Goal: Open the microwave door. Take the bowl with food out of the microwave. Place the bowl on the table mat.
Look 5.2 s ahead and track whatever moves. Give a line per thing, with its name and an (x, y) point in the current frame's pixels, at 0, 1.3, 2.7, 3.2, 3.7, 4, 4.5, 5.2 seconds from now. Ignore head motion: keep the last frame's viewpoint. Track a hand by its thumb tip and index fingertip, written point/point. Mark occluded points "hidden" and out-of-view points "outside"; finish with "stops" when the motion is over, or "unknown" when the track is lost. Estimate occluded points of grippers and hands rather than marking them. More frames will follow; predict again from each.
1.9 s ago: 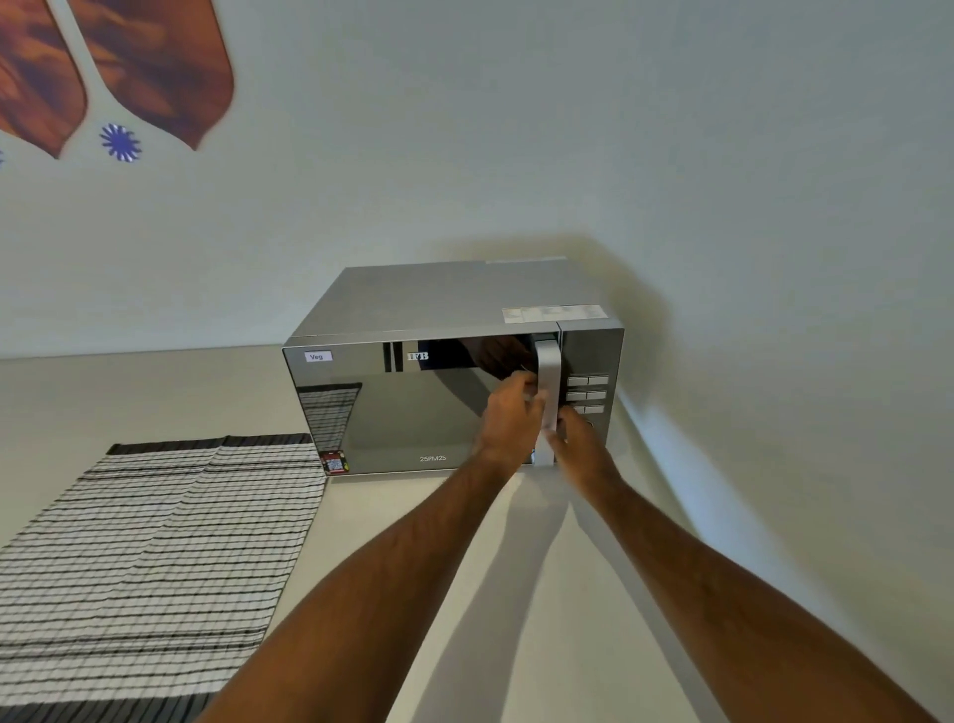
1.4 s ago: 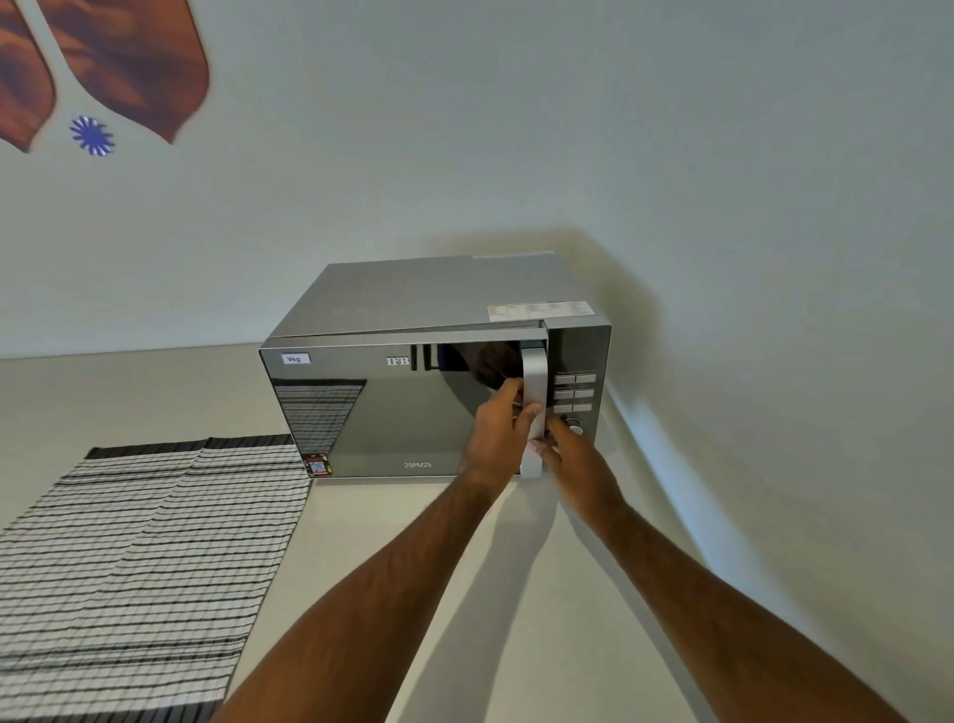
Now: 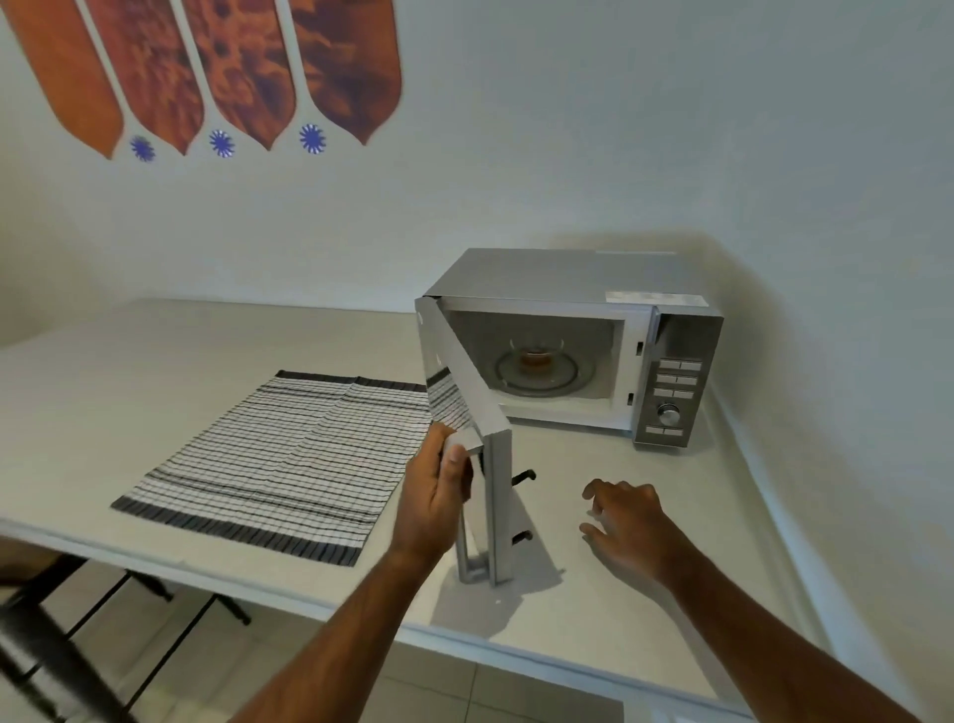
mirrored microwave door with silver handle: (455, 417) (341, 440) stops
glass bowl of orange food: (537, 359) (537, 359) (536, 359) (538, 377) (537, 452) (512, 506) (415, 577) (222, 617)
left hand: (458, 439)/(468, 455) (503, 365)/(490, 381) (514, 347)/(515, 354) (512, 365)/(523, 377) (503, 446)/(505, 439) (474, 500)/(476, 488) (378, 564)/(386, 540) (186, 600)/(210, 569)
right hand: (581, 522)/(584, 496) (551, 466)/(555, 454) (552, 344)/(546, 356) (560, 376)/(556, 382) (564, 448)/(560, 453) (540, 497)/(538, 503) (453, 570)/(457, 577) (249, 615)/(261, 618)

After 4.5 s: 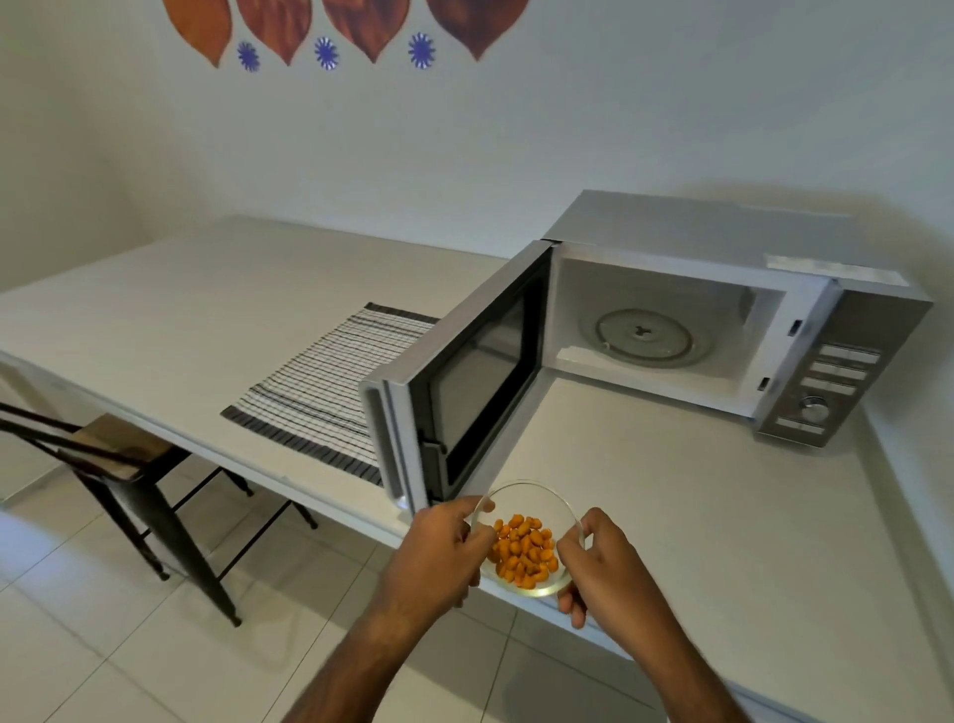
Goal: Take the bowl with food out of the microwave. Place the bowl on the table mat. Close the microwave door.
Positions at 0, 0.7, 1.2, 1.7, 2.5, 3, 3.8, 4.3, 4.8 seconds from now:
mirrored microwave door with silver handle: (477, 373) (477, 373) (477, 373) (477, 373) (477, 373) (577, 376) (646, 351) (648, 335) (646, 330)
glass bowl of orange food: (523, 541) (329, 542) (297, 443) (330, 416) stops
left hand: (485, 521)/(491, 497) (299, 521)/(321, 495) (266, 435)/(281, 422) (306, 406)/(316, 407) (390, 406)/(402, 413) (579, 459)/(594, 464) (753, 414)/(754, 418) (782, 371)/(773, 378) (775, 361)/(769, 364)
right hand: (562, 542)/(565, 549) (359, 548)/(370, 552) (318, 455)/(318, 441) (343, 427)/(339, 420) (414, 451)/(421, 443) unknown

